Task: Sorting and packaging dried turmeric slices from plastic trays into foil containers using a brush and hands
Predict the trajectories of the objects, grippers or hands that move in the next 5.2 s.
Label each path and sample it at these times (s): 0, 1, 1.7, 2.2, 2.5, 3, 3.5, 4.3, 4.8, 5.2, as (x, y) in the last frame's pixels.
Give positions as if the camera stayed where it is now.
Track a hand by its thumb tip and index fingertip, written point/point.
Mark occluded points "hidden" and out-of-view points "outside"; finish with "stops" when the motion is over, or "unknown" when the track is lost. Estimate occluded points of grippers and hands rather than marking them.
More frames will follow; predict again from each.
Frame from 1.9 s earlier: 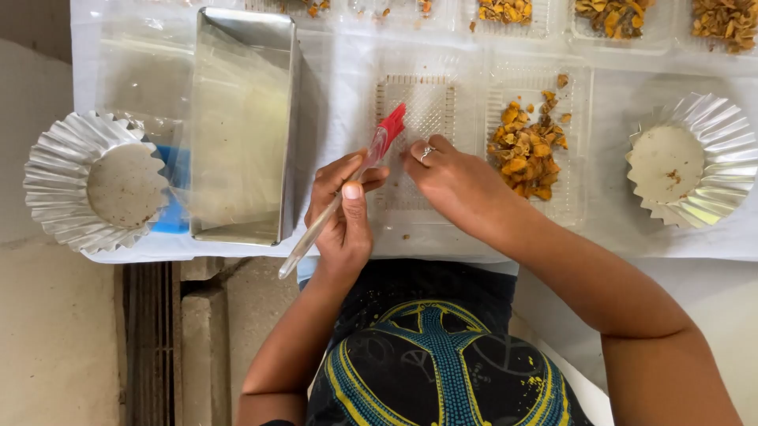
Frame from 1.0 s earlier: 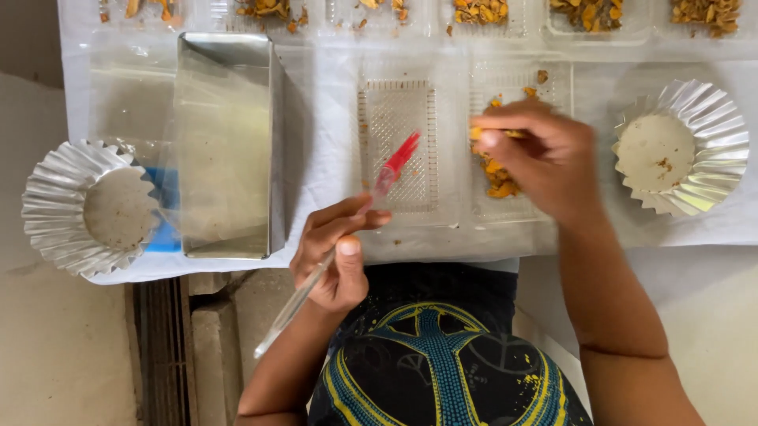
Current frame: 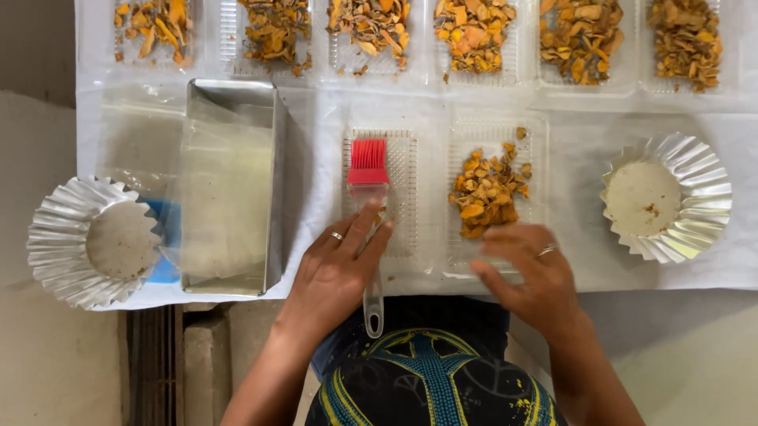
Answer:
red silicone brush with clear handle: (371, 231) (371, 210) stops
fluted foil cup: (667, 198) (667, 198) (598, 196) (584, 210) (602, 208) stops
small clear zip bag: (225, 192) (225, 192) (225, 192) (213, 185) (440, 222) (564, 239) (561, 261) (605, 209) (586, 202) (583, 203)
bunch of dried turmeric slices: (488, 189) (488, 189) (488, 189) (488, 189) (488, 189) (488, 189) (488, 189) (488, 189) (488, 189) (463, 170)
left hand: (369, 243)/(388, 226) (347, 243)/(381, 207) (236, 228)/(198, 231) (224, 225)/(217, 233) (370, 314)/(370, 312) (505, 310)/(501, 266) (571, 300)/(587, 252) (593, 215)/(609, 196) (472, 183)/(489, 174) (465, 192)/(480, 181)
right hand: (473, 264)/(480, 249) (522, 232)/(527, 214) (554, 240)/(556, 201) (554, 238)/(570, 211) (492, 350)/(523, 189) (487, 259)/(631, 181) (536, 281)/(586, 215) (563, 240)/(644, 175) (573, 224)/(608, 165) (554, 221)/(593, 166)

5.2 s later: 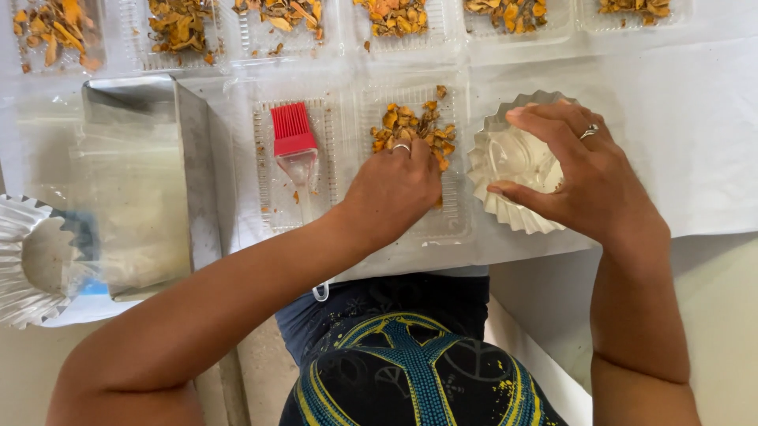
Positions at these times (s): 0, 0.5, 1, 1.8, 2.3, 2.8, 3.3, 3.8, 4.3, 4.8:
small clear zip bag: (523, 160) (519, 162) (488, 161) (479, 158) (481, 157) (537, 143) (520, 149) (491, 149) (475, 150) (464, 147)
bunch of dried turmeric slices: (413, 140) (421, 157) (434, 158) (450, 154) (485, 162) (538, 146) (516, 153) (442, 140) (451, 140) (449, 142)
left hand: (406, 163)/(421, 150) (438, 180)/(437, 135) (441, 177)/(456, 153) (445, 150)/(469, 106) (496, 162)/(468, 137) (437, 195)/(420, 153) (401, 161)/(416, 165) (435, 147)/(444, 141) (444, 145)/(454, 144) (444, 98)/(422, 109)
right hand: (491, 183)/(517, 118) (484, 185)/(509, 122) (453, 199)/(475, 112) (449, 200)/(479, 106) (455, 214)/(484, 113) (497, 187)/(561, 94) (481, 197)/(536, 99) (448, 191)/(496, 97) (436, 189)/(477, 99) (433, 191)/(477, 93)

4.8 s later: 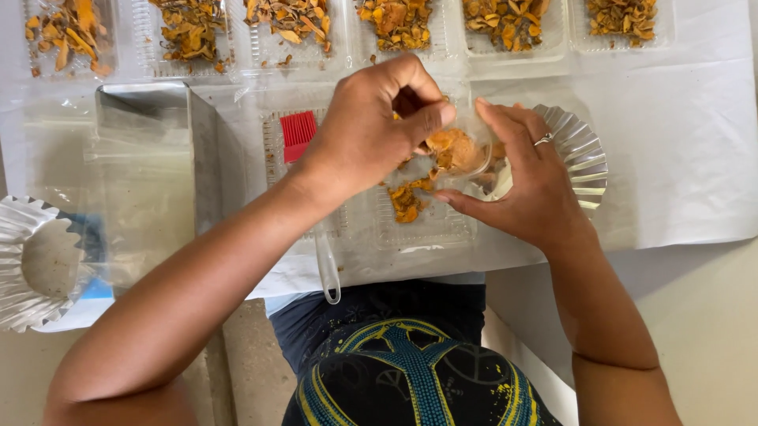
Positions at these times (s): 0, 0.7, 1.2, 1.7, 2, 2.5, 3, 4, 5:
small clear zip bag: (471, 156) (479, 148) (475, 170) (475, 176) (514, 151) (536, 153) (523, 153) (487, 158) (488, 148)
bunch of dried turmeric slices: (457, 151) (471, 144) (482, 174) (480, 180) (516, 155) (543, 157) (528, 156) (453, 151) (481, 141)
left hand: (453, 110)/(434, 120) (442, 135)/(494, 98) (477, 169)/(467, 158) (479, 170)/(470, 164) (493, 126)/(489, 129) (442, 196)/(454, 116) (414, 201)/(421, 158) (459, 144)/(457, 155) (460, 139)/(507, 92)
right hand: (439, 198)/(483, 106) (447, 190)/(487, 99) (436, 202)/(478, 117) (442, 207)/(482, 116) (467, 195)/(535, 91) (486, 193)/(565, 92) (477, 192)/(546, 95) (446, 203)/(489, 104) (458, 184)/(489, 103)

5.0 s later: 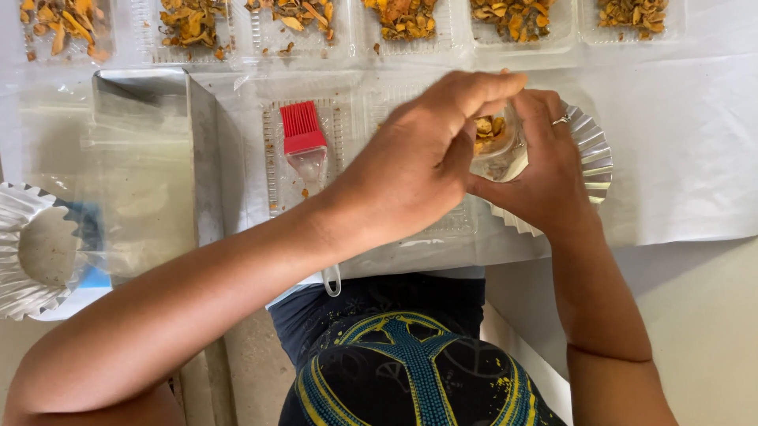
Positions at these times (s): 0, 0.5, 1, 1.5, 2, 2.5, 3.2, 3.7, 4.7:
small clear zip bag: (495, 140) (486, 165) (492, 166) (578, 135) (571, 140) (573, 142) (583, 146) (573, 151) (504, 150)
bunch of dried turmeric slices: (488, 133) (481, 167) (492, 173) (578, 135) (571, 138) (573, 140) (583, 145) (573, 148) (498, 147)
left hand: (468, 128)/(518, 80) (495, 161)/(457, 146) (478, 165)/(457, 159) (434, 121)/(438, 90) (421, 154)/(431, 155) (459, 157)/(452, 140) (409, 156)/(416, 155) (414, 156)/(433, 139) (470, 121)/(475, 114)
right hand: (464, 175)/(497, 93) (444, 198)/(498, 105) (444, 201)/(503, 111) (520, 176)/(622, 62) (515, 175)/(611, 69) (513, 175)/(615, 71) (525, 179)/(625, 77) (513, 182)/(613, 78) (463, 192)/(520, 88)

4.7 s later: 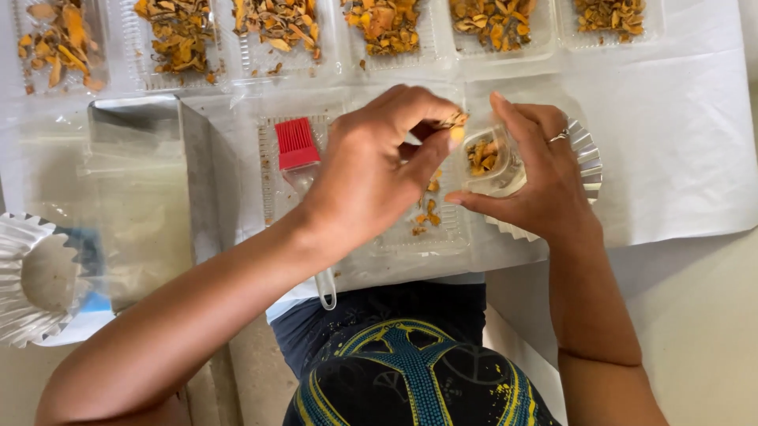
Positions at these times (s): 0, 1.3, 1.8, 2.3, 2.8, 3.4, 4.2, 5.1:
small clear zip bag: (488, 159) (494, 175) (479, 174) (545, 154) (538, 161) (540, 167) (533, 165) (502, 165)
bunch of dried turmeric slices: (482, 156) (490, 175) (479, 177) (545, 150) (539, 160) (541, 167) (533, 167) (498, 158)
left hand: (449, 134)/(452, 128) (490, 161)/(474, 166) (479, 181)/(478, 165) (428, 223)/(436, 153) (442, 227)/(444, 152) (412, 182)/(416, 187) (401, 186)/(416, 186) (477, 148)/(499, 146)
right hand: (451, 201)/(499, 98) (450, 212)/(495, 110) (445, 208)/(476, 119) (495, 184)/(569, 80) (492, 201)/(558, 93) (496, 206)/(557, 104) (487, 205)/(544, 108) (471, 187)/(495, 100)

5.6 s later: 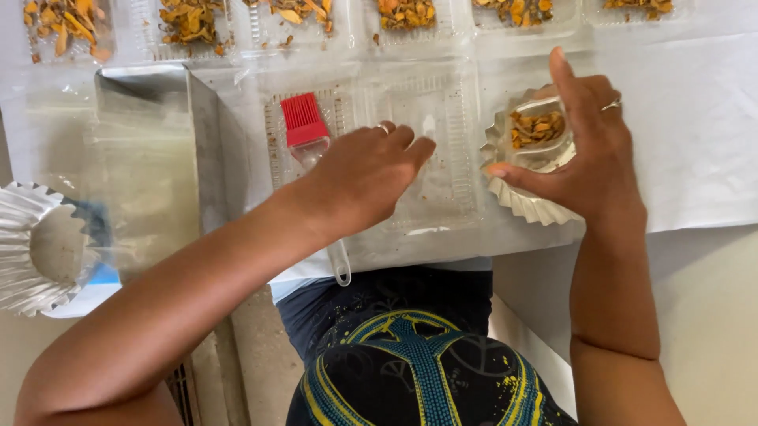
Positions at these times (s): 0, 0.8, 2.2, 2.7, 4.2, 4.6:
small clear zip bag: (535, 131) (528, 140) (525, 148) (523, 148) (470, 188) (455, 189)
bunch of dried turmeric slices: (535, 128) (527, 139) (524, 145) (523, 147) (468, 192) (453, 196)
left hand: (374, 175)/(416, 158) (400, 160)/(420, 164) (388, 157)/(399, 167) (401, 150)/(428, 150) (430, 207)/(415, 199) (429, 190)/(419, 186)
right hand: (488, 171)/(562, 63) (483, 180)/(549, 76) (482, 182)/(542, 81) (481, 186)/(546, 82) (459, 224)/(462, 179) (452, 227)/(457, 181)

